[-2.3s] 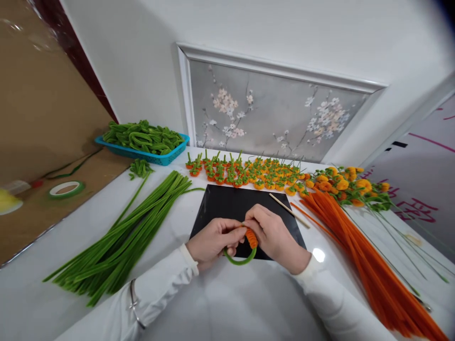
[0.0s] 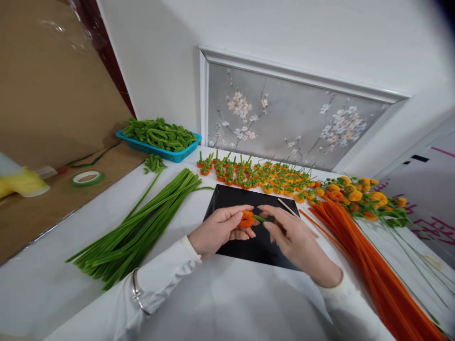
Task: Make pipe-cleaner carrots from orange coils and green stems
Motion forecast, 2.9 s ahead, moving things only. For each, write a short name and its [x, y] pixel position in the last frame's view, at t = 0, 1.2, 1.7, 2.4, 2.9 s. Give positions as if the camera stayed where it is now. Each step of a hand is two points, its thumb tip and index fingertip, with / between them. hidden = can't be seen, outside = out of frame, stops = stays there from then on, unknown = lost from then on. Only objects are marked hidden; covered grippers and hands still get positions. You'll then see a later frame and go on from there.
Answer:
orange pipe-cleaner coil: [247, 220] [254, 216] [251, 217] [258, 226] [259, 228]
green pipe-cleaner stem: [259, 219] [262, 221] [263, 224] [263, 267] [280, 264]
left hand: [249, 212]/[254, 209] [252, 223]/[251, 214] [252, 223]/[250, 224] [259, 228]/[250, 233] [256, 225]/[254, 240]
right hand: [268, 223]/[259, 213] [266, 219]/[261, 220] [263, 221]/[256, 220] [254, 232]/[253, 227] [256, 231]/[248, 221]

